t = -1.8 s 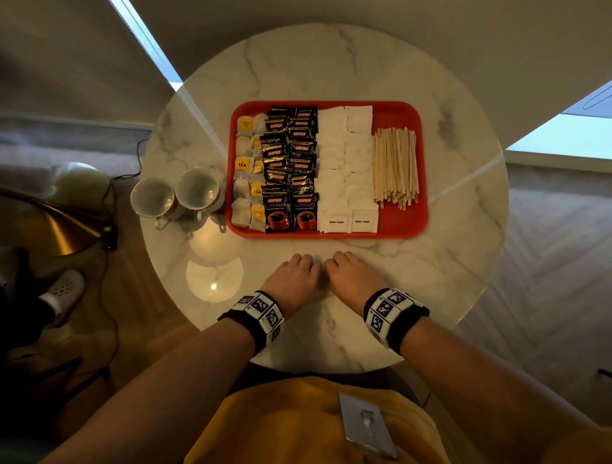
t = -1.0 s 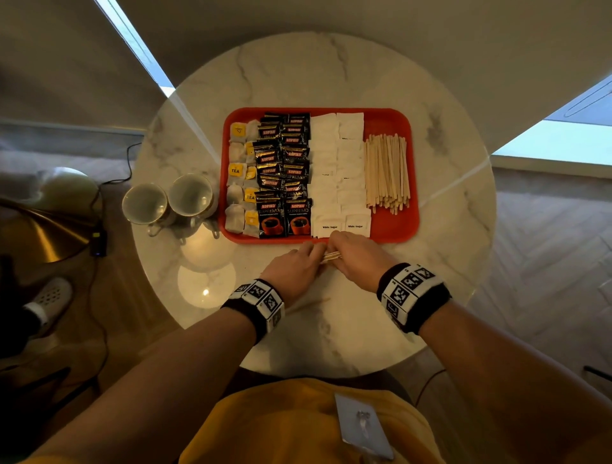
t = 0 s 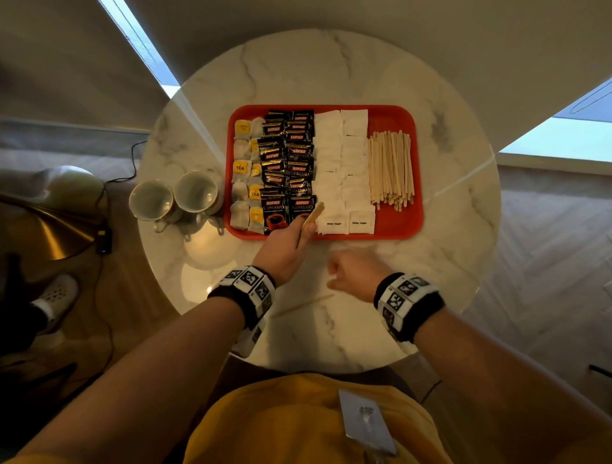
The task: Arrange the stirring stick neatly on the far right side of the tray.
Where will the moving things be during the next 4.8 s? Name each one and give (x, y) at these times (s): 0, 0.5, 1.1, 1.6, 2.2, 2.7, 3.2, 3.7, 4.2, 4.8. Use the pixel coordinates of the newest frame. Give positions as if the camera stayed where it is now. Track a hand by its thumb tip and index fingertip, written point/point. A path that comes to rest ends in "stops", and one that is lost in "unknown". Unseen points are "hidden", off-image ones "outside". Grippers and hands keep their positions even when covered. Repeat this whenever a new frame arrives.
small bunch of wooden stirring sticks: (302, 230) (273, 212) (268, 210) (291, 210) (296, 194) (342, 186) (383, 178) (391, 163) (391, 163) hidden
single wooden stirring stick: (305, 303) (315, 288) (328, 270) (303, 213) hidden hidden hidden hidden hidden hidden
left hand: (312, 224)/(310, 233) (278, 197)/(286, 211) (274, 204)/(283, 214) (293, 191)/(305, 203) (303, 189)/(310, 204) (330, 211)/(340, 233) (383, 149)/(399, 163) (384, 145)/(385, 149) (388, 156)/(381, 146) (386, 160)/(376, 149)
right hand: (327, 284)/(331, 272) (336, 289)/(338, 282) (340, 281)/(335, 273) (309, 228)/(309, 231) (315, 265)/(325, 273) (316, 188)/(315, 196) (385, 172)/(380, 171) (397, 155)/(399, 163) (399, 157)/(406, 161) (406, 166)/(409, 164)

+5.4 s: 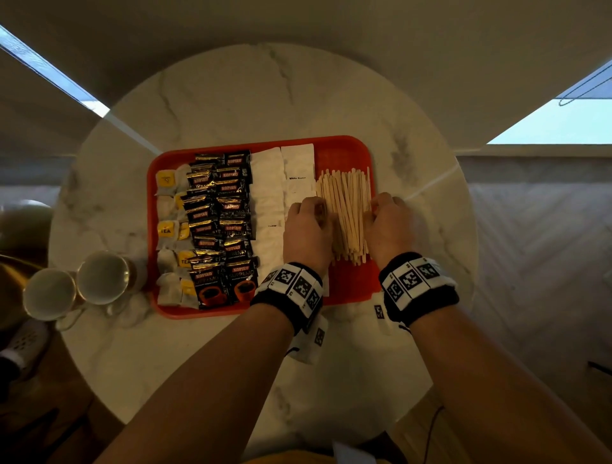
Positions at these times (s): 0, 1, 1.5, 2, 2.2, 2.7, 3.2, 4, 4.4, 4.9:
left hand: (332, 211)/(322, 198) (370, 174)/(362, 161) (332, 160)/(342, 151) (328, 204)/(319, 192) (329, 190)/(321, 186) (351, 162)/(342, 168) (357, 164)/(351, 162) (370, 173)/(364, 162) (359, 169)/(351, 168) (322, 184)/(322, 174)
right hand: (374, 206)/(375, 197) (354, 270)/(354, 269) (352, 266)/(352, 266) (345, 271)/(343, 267) (342, 272)/(340, 270) (329, 274)/(326, 259) (334, 279)/(328, 259) (356, 280)/(351, 262) (327, 280)/(324, 261) (340, 279)/(340, 282)

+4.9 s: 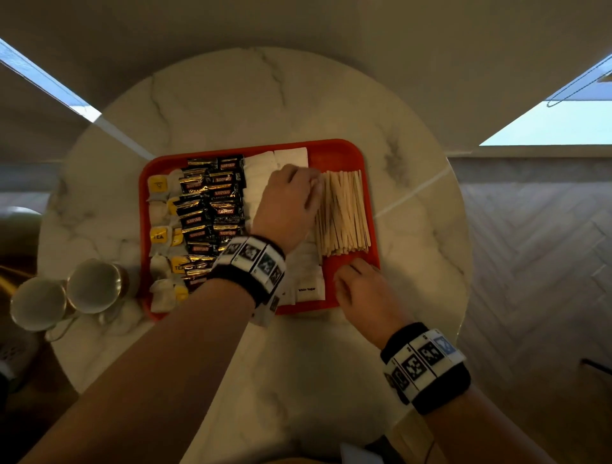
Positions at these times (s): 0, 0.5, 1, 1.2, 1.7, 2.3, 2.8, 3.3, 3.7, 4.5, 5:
red tray of tea and coffee supplies: (258, 228) (260, 231) (265, 197) (255, 163) (216, 142) stops
white teacup: (39, 304) (39, 304) (39, 304) (39, 304) (39, 304) (39, 304) (39, 304) (41, 303) (53, 301) (305, 198) (357, 133)
white teacup: (95, 286) (95, 286) (95, 286) (95, 286) (95, 286) (95, 286) (95, 286) (95, 286) (110, 286) (362, 193) (404, 133)
left hand: (316, 187)/(316, 177) (222, 324)/(222, 317) (224, 286)/(226, 271) (206, 237)/(210, 226) (164, 213)/(168, 202) (200, 289)/(197, 299) (91, 342)/(109, 357) (53, 327)/(64, 330) (76, 326)/(85, 327) (308, 225)/(308, 230) (355, 158)/(351, 163)
right hand: (336, 283)/(336, 286) (336, 311)/(338, 302) (336, 277)/(340, 271) (321, 241)/(326, 236) (280, 212)/(283, 207) (281, 283)/(291, 289) (182, 341)/(199, 347) (77, 327)/(112, 330) (116, 316)/(124, 324) (373, 228)/(371, 238) (410, 163)/(407, 169)

